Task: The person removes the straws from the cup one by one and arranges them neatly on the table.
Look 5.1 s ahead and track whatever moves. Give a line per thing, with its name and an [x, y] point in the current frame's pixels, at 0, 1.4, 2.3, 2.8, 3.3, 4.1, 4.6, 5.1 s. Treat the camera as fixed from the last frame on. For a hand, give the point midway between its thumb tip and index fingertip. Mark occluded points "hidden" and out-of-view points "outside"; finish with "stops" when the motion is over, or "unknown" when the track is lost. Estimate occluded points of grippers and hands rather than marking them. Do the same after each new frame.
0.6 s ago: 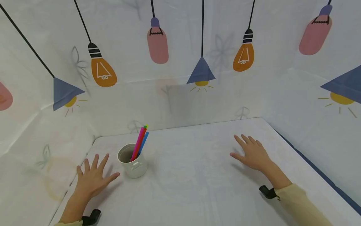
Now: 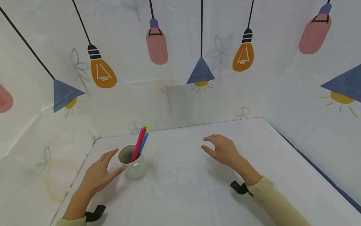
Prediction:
blue straw: [143, 144] [143, 144] [149, 138] [157, 130] [176, 120] [175, 134] [169, 143] [169, 148]
left hand: [119, 160] [125, 156] stops
right hand: [204, 146] [149, 138] [145, 141] [157, 127] [175, 108] [172, 118] [166, 128] [168, 134]

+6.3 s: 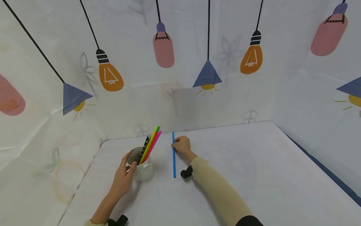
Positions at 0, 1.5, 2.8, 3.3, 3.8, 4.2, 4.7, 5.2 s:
blue straw: [174, 154] [174, 162] stops
green straw: [153, 137] [153, 137] [154, 146] [164, 142] [176, 141] [180, 144] [179, 147] [180, 149]
right hand: [173, 144] [157, 142] [151, 148] [165, 140] [179, 128] [181, 130] [179, 133] [179, 136]

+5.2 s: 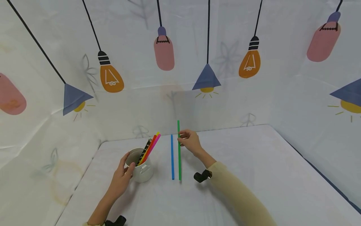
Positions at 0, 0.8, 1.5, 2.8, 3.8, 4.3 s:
right hand: [178, 138] [179, 143] [179, 146] stops

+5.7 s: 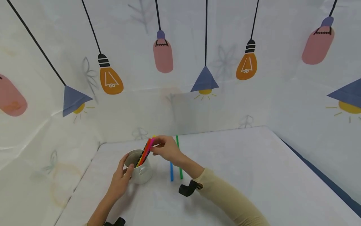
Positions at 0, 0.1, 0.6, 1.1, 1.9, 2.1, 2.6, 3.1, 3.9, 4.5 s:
yellow straw: [146, 152] [151, 140] [149, 145] [161, 130] [179, 121] [180, 128] [186, 143] [189, 150] [188, 154] [187, 155]
right hand: [148, 148] [147, 149] [144, 148] [165, 124] [187, 106] [186, 110] [188, 126] [187, 135] [186, 142] [186, 144]

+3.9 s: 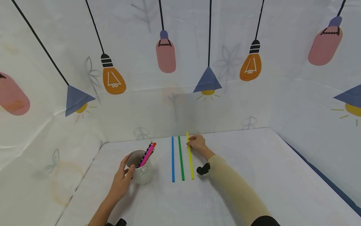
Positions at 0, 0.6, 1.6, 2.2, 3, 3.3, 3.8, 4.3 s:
red-orange straw: [153, 148] [153, 148] [153, 148] [153, 148] [144, 161] [141, 162] [144, 164] [175, 157]
right hand: [189, 143] [188, 145] [188, 144] [168, 142] [144, 158] [139, 162] [144, 159] [178, 140]

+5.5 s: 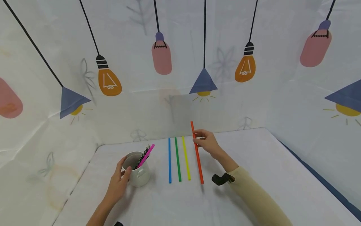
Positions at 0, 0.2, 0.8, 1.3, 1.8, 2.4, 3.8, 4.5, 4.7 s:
pink straw: [146, 156] [146, 156] [146, 156] [146, 156] [146, 156] [146, 156] [146, 156] [146, 162] [145, 163]
right hand: [194, 137] [192, 138] [192, 141] [191, 146] [190, 146] [191, 147] [164, 145] [146, 159] [144, 160]

